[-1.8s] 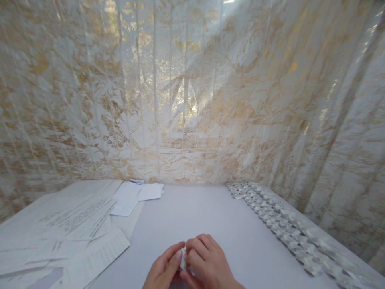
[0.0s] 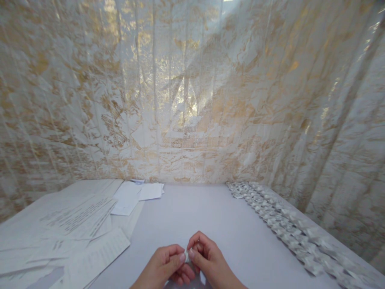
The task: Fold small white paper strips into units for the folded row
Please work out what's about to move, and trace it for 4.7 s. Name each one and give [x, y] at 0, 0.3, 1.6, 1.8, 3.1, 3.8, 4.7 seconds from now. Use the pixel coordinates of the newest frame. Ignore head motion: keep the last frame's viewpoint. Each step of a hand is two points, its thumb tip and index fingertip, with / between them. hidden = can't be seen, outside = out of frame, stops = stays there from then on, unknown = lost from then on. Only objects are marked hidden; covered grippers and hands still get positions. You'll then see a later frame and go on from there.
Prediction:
left hand: [188, 252]/[189, 265] [186, 251]/[186, 265] [187, 253]/[182, 261] [188, 254]/[181, 266] [189, 258]/[184, 266] [188, 251]/[182, 258] [189, 256]/[185, 259]
right hand: [189, 251]/[189, 252] [188, 251]/[188, 250] [185, 262]/[188, 257] [185, 265]/[186, 258] [182, 260]/[184, 254] [186, 250]/[186, 257] [191, 253]/[187, 246]

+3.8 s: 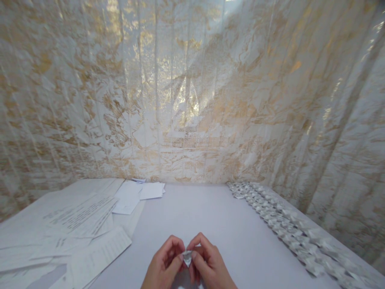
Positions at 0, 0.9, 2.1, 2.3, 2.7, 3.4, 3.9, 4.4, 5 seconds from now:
small folded white paper unit: [187, 257] [188, 254] [186, 255] [187, 253] [190, 254] [190, 255] [186, 248] [188, 255] [187, 259]
left hand: [189, 250]/[184, 257] [190, 255]/[186, 258] [190, 253]/[184, 265] [191, 252]/[183, 265] [193, 259]/[185, 269] [191, 265]/[187, 264] [185, 252]/[186, 251] [187, 253]/[184, 258] [186, 253]/[177, 255]
right hand: [187, 249]/[187, 256] [192, 252]/[188, 245] [189, 253]/[189, 260] [189, 252]/[190, 259] [190, 247]/[193, 255] [189, 248]/[193, 256] [187, 252]/[189, 251] [189, 250]/[191, 256] [190, 255]/[191, 245]

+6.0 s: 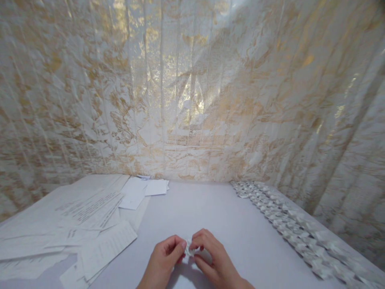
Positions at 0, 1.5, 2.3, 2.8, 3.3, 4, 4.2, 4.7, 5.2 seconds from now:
small folded white paper unit: [188, 249] [189, 245] [191, 240] [192, 247] [193, 249] [192, 240] [190, 242] [191, 246] [189, 247]
left hand: [191, 239]/[184, 256] [191, 244]/[188, 243] [185, 237]/[184, 243] [191, 249]/[189, 247] [192, 247]/[189, 259] [185, 235]/[187, 242] [186, 238]/[188, 243] [185, 250]/[190, 246] [185, 240]/[186, 243]
right hand: [194, 255]/[191, 257] [193, 249]/[192, 252] [198, 236]/[198, 243] [187, 250]/[191, 256] [187, 248]/[192, 258] [194, 240]/[190, 241] [195, 241]/[191, 239] [197, 242]/[191, 239] [199, 252]/[189, 238]

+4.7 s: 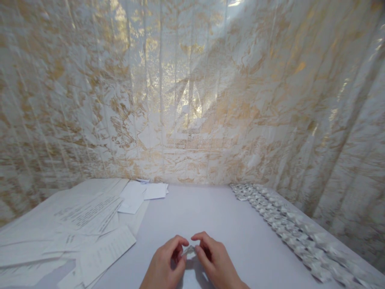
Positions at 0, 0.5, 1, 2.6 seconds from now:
small folded white paper unit: [189, 250] [188, 252] [187, 258] [237, 199]
left hand: [184, 255]/[189, 251] [183, 245]/[185, 247] [182, 258]/[187, 251] [186, 255]/[188, 250]
right hand: [196, 246]/[190, 243] [198, 257]/[188, 242] [196, 261]/[186, 246] [240, 201]/[237, 204]

